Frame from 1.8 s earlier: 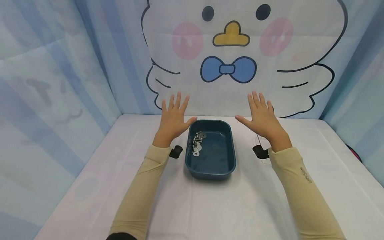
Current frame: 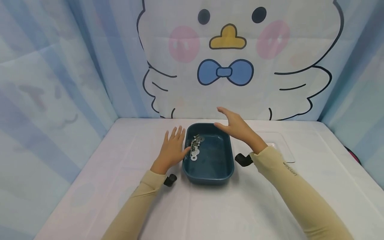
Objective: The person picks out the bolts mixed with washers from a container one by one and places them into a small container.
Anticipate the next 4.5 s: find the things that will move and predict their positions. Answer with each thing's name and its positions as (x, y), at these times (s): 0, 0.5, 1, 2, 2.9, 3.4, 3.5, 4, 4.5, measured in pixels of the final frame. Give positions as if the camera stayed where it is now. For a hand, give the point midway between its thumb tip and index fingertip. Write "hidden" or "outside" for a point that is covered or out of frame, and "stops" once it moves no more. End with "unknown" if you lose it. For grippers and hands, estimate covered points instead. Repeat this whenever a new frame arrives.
right hand: (217, 116) (202, 126) (199, 138) (204, 142) stops

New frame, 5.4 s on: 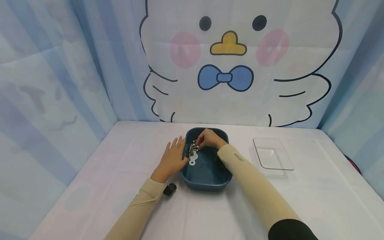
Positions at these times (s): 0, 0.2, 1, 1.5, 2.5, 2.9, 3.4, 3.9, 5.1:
short silver bolt: hidden hidden hidden (194, 145) (194, 137) (192, 134) (192, 129) (203, 126) (248, 130)
right hand: (199, 147) (199, 146) (200, 146) (199, 144) (197, 137) (195, 134) (195, 129) (206, 126) (250, 131)

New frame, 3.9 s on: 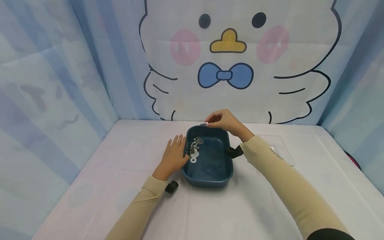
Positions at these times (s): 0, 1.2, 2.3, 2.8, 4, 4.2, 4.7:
short silver bolt: (203, 124) (246, 125) (263, 137) (267, 142) (267, 160) stops
right hand: (207, 124) (251, 128) (268, 139) (270, 142) stops

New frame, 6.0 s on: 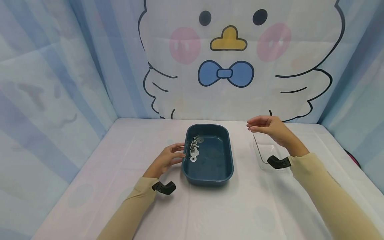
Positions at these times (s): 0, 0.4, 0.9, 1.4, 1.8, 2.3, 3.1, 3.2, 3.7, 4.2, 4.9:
right hand: (248, 126) (230, 124) (208, 128) (199, 134) (195, 137) (198, 141) (199, 144) stops

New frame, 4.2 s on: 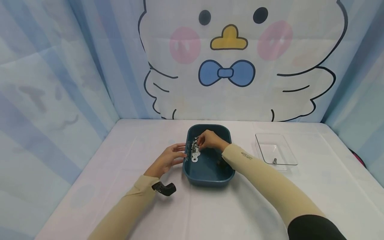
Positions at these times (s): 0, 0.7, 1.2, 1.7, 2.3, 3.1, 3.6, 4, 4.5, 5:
short silver bolt: hidden hidden hidden (199, 145) (201, 144) (199, 136) (202, 132) (204, 131) (206, 132) (219, 134)
right hand: (200, 147) (200, 147) (201, 146) (203, 145) (206, 144) (203, 135) (204, 132) (207, 130) (210, 130) (223, 132)

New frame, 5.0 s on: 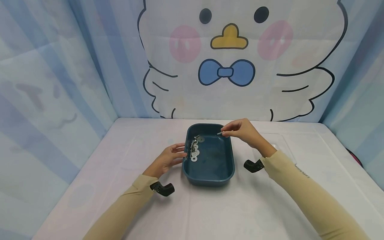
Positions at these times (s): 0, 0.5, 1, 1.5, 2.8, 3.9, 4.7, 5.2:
short silver bolt: (220, 133) (239, 136) (256, 138) (271, 140) (274, 158) stops
right hand: (223, 132) (240, 134) (256, 136) (271, 138) (275, 140) (234, 129) (204, 136) (200, 142)

